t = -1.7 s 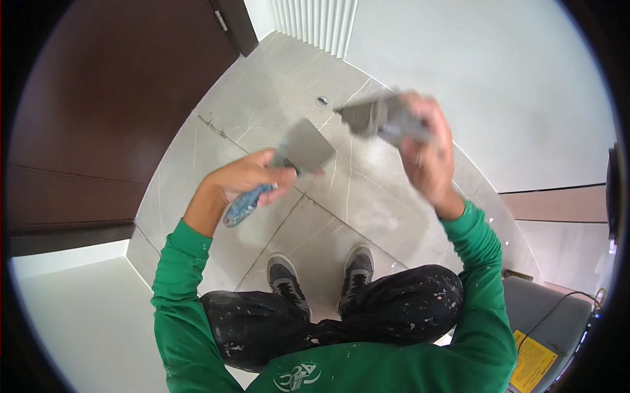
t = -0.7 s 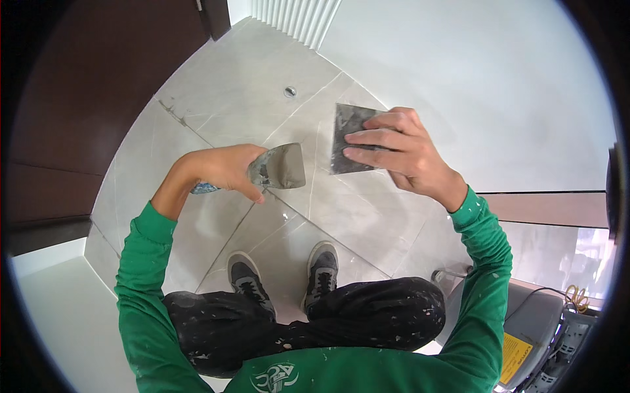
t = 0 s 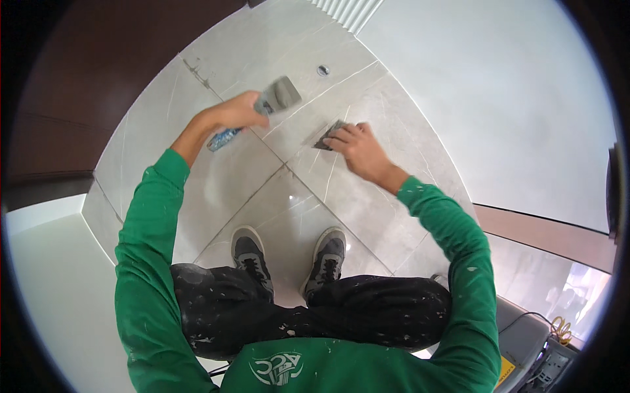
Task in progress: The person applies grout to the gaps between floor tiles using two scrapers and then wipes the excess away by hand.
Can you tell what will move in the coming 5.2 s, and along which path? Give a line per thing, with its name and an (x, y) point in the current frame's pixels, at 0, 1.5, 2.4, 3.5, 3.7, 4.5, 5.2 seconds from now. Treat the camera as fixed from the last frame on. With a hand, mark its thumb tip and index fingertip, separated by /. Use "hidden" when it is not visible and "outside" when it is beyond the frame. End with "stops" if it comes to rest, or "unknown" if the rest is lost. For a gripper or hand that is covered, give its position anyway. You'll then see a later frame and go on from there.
blue-handled putty knife: (258, 108) (238, 112) (244, 113) (280, 128) (273, 121) (247, 116) (248, 105)
wide flat metal scraper: (333, 137) (333, 129) (362, 111) (339, 117) (349, 111) (370, 103) (322, 126)
left hand: (265, 128)/(264, 117) (247, 120)/(247, 114) (251, 123)/(252, 110) (278, 140)/(283, 125) (271, 132)/(275, 120) (246, 126)/(248, 117) (249, 117)/(252, 106)
right hand: (344, 151)/(327, 143) (341, 143)/(328, 132) (368, 122)/(356, 112) (357, 136)/(330, 130) (364, 127)/(343, 120) (376, 112)/(364, 102) (324, 135)/(326, 129)

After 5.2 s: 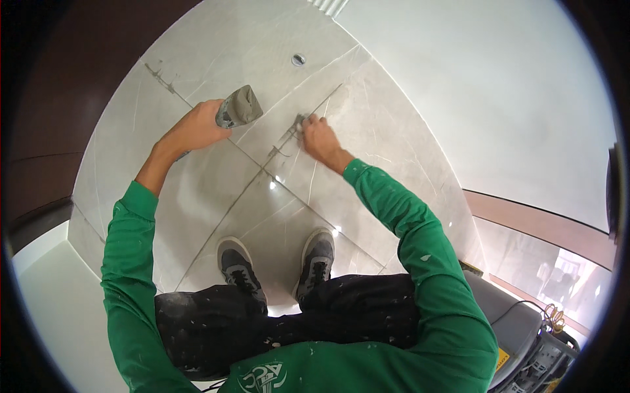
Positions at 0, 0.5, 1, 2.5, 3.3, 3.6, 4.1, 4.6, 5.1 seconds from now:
blue-handled putty knife: (222, 117) (217, 117) (251, 125) (280, 110) (261, 90) (254, 83) (259, 87) stops
wide flat metal scraper: (302, 126) (279, 161) (306, 120) (370, 129) (365, 96) (347, 87) (354, 85) (359, 74) (367, 74)
left hand: (224, 131)/(226, 117) (221, 132)/(223, 117) (257, 145)/(261, 129) (272, 123)/(285, 87) (268, 93)/(257, 90) (264, 84)/(251, 85) (267, 88)/(255, 88) stops
right hand: (306, 135)/(306, 128) (286, 168)/(280, 161) (328, 147)/(298, 129) (398, 132)/(380, 122) (380, 109)/(371, 94) (361, 102)/(348, 87) (368, 100)/(356, 84) (372, 89)/(360, 73) (379, 86)/(368, 71)

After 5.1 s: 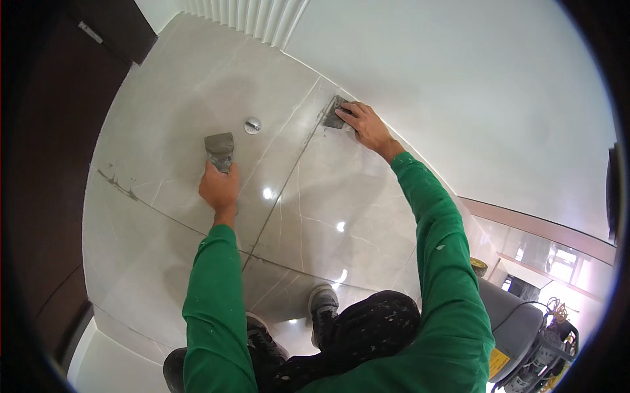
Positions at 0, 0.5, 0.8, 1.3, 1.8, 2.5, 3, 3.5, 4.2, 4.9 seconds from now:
blue-handled putty knife: (222, 164) (222, 164) (223, 163) (224, 167) (318, 215) (298, 191) (213, 162) (216, 164) stops
wide flat metal scraper: (338, 113) (341, 108) (343, 111) (371, 162) (373, 211) (376, 179) (356, 104) (341, 93) stops
left hand: (230, 165)/(217, 167) (231, 164)/(218, 167) (232, 165)/(218, 168) (234, 169)/(223, 165) (326, 229)/(327, 206) (297, 202)/(292, 183) (220, 164)/(212, 163) (225, 165)/(212, 165) stops
right hand: (354, 125)/(338, 110) (360, 117)/(340, 104) (360, 121)/(342, 107) (376, 176)/(370, 157) (381, 233)/(368, 224) (394, 195)/(365, 192) (363, 114)/(355, 104) (350, 100)/(345, 90) (351, 103)/(347, 95) (347, 103)/(344, 96)

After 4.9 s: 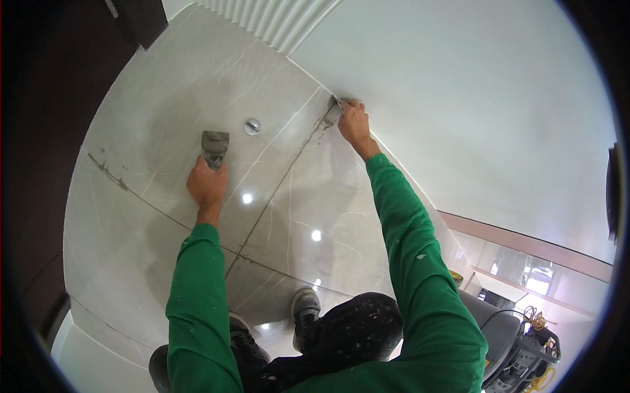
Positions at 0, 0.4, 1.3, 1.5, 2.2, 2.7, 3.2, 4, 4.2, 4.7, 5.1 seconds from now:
blue-handled putty knife: (214, 160) (211, 161) (214, 160) (213, 160) (214, 161) (215, 159) (218, 154) (412, 361) (427, 330) (452, 284) (452, 285)
wide flat metal scraper: (337, 106) (303, 149) (336, 102) (334, 103) (334, 103) (272, 197) (422, 260) (445, 363) (455, 353) (441, 297) (454, 292)
left hand: (220, 164)/(207, 162) (222, 162)/(209, 160) (221, 162)/(209, 161) (220, 163)/(207, 162) (220, 163)/(208, 162) (222, 161)/(211, 159) (227, 159)/(219, 153) (405, 372)/(422, 354) (420, 347)/(434, 324) (464, 307)/(466, 285) (386, 194)/(381, 183)
right hand: (342, 115)/(339, 107) (308, 163)/(308, 151) (344, 113)/(341, 105) (342, 114)/(340, 106) (344, 115)/(340, 106) (280, 213)/(274, 198) (425, 268)/(423, 256) (429, 378)/(441, 369) (439, 358)/(456, 347) (443, 305)/(435, 297) (455, 300)/(445, 294)

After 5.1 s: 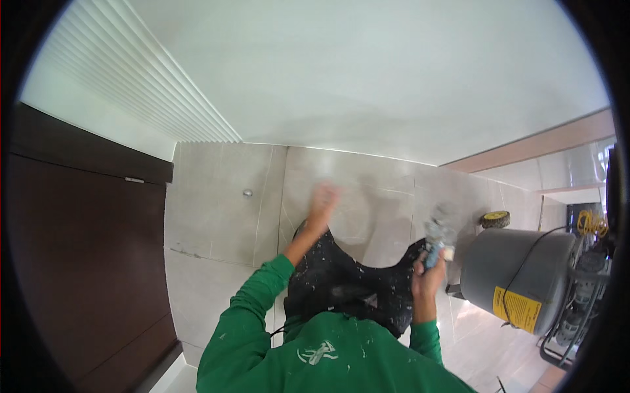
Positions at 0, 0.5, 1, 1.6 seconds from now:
blue-handled putty knife: (437, 236) (495, 257) (493, 254) (495, 264)
wide flat metal scraper: (443, 242) (485, 255) (485, 250) (487, 259)
left hand: (332, 195)/(331, 188) (288, 150)/(282, 149) (295, 157)/(286, 157) (296, 153)/(289, 153)
right hand: (446, 249)/(434, 246) (488, 274)/(481, 268) (488, 270)/(481, 267) (486, 279)/(480, 275)

